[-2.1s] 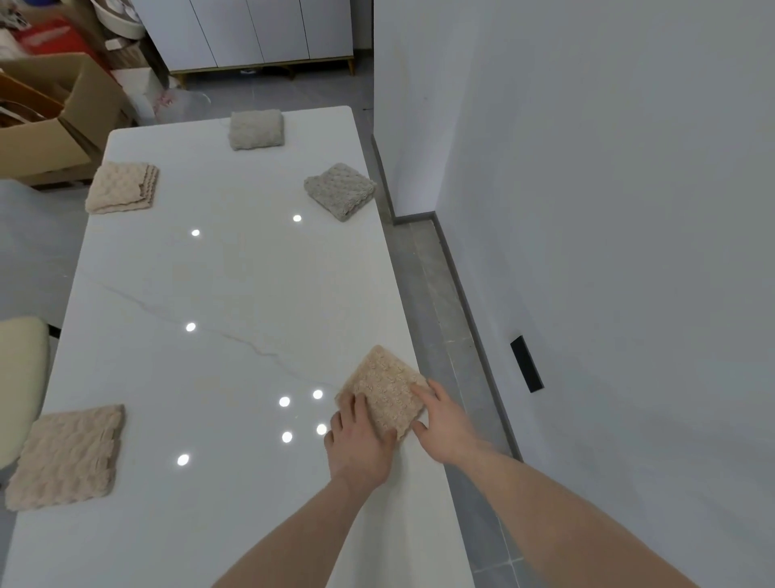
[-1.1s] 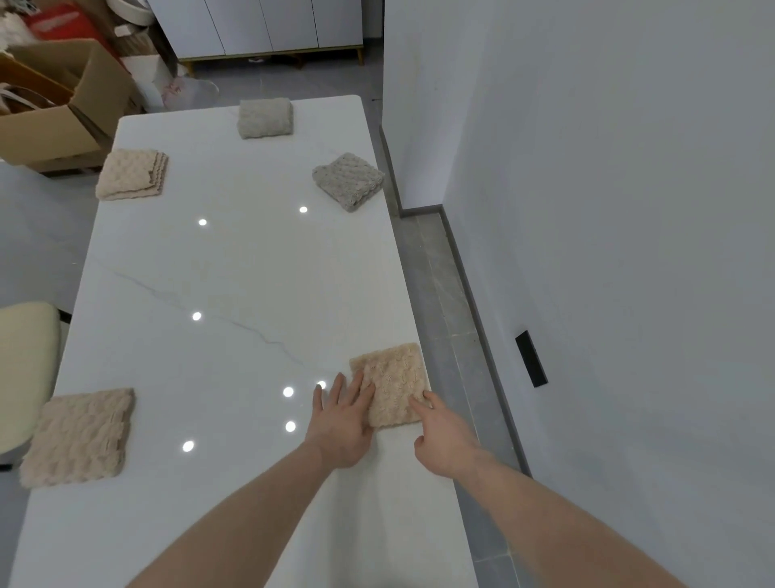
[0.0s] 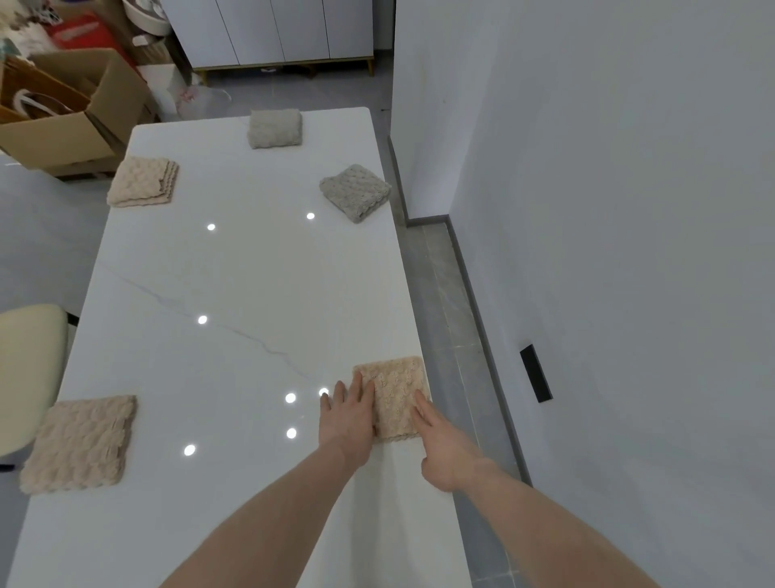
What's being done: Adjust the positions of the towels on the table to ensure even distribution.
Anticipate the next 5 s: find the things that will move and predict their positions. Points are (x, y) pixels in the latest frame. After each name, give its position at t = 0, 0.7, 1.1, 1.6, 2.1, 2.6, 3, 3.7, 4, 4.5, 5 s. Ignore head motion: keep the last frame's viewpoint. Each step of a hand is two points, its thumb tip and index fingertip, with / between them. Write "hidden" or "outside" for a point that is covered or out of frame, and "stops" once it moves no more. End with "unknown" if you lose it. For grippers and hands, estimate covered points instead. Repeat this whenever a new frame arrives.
left hand: (361, 428)/(365, 375) (369, 424)/(366, 381) (357, 456)/(362, 406) (347, 466)/(364, 412) outside/(266, 537) outside outside outside outside outside outside/(29, 292)
right hand: (435, 452)/(412, 397) (426, 470)/(414, 409) (409, 451)/(409, 406) (413, 437)/(406, 387) outside/(388, 526) outside outside outside outside outside/(20, 479) (29, 421)/(82, 403)

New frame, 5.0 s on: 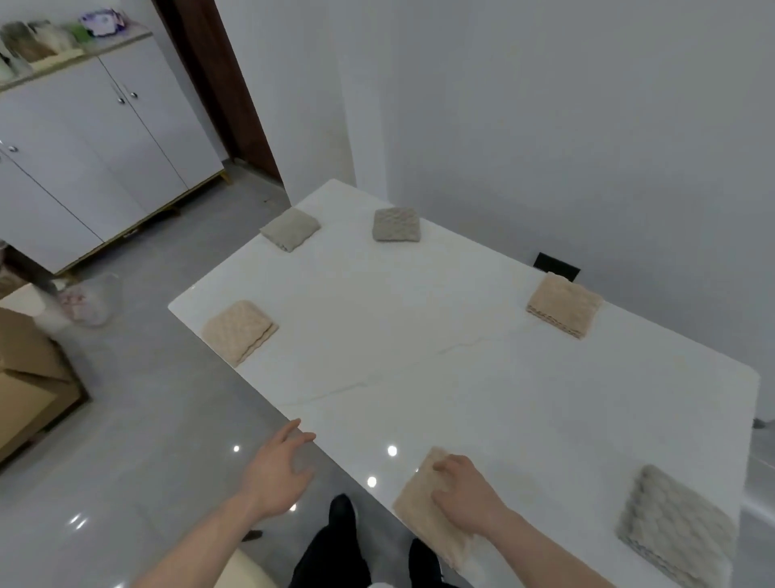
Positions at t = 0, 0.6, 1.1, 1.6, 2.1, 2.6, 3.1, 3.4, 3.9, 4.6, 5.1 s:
left hand: (307, 471)/(313, 435) (264, 353)/(282, 336) (191, 302)/(207, 286) (120, 239)/(144, 231) (147, 187)/(169, 180) (199, 159)/(220, 158) (256, 152)/(276, 155) (284, 157)/(303, 161) (344, 183)/(366, 190) (383, 190)/(395, 201) (383, 203)/(392, 212)
right hand: (436, 494)/(435, 463) (331, 402)/(349, 388) (247, 309)/(266, 296) (175, 258)/(202, 248) (185, 215)/(211, 212) (219, 180)/(244, 181) (262, 181)/(286, 182) (294, 184)/(317, 188) (344, 203)/(366, 209) (353, 201)/(373, 211) (372, 216)/(388, 227)

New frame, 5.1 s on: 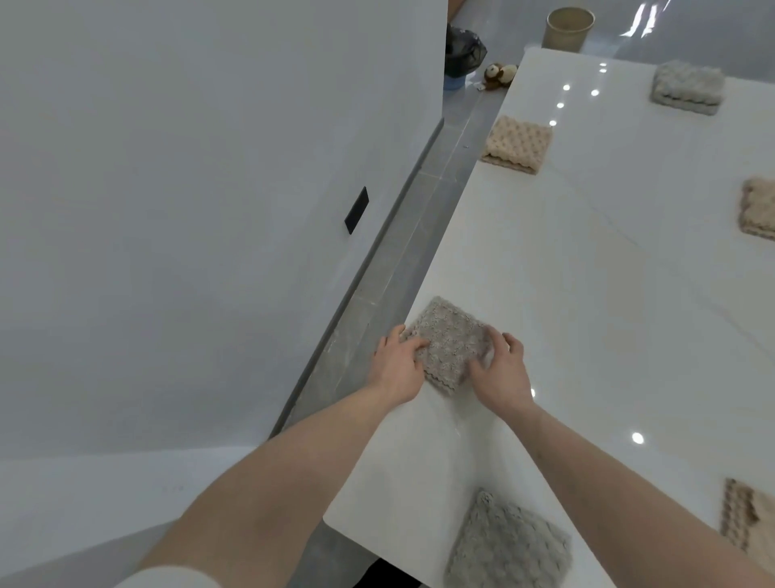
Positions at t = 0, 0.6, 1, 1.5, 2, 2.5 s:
folded gray towel: (447, 343) (448, 337) (445, 336) (448, 324) stops
left hand: (417, 357)/(426, 341) (428, 350)/(438, 322) (434, 363)/(432, 319) (420, 354)/(423, 322) (439, 311)/(433, 304) (417, 362)/(440, 318)
right hand: (473, 359)/(488, 327) (470, 360)/(485, 332) (479, 342)/(477, 321) (457, 354)/(469, 318) (453, 348)/(469, 315) (477, 392)/(477, 348)

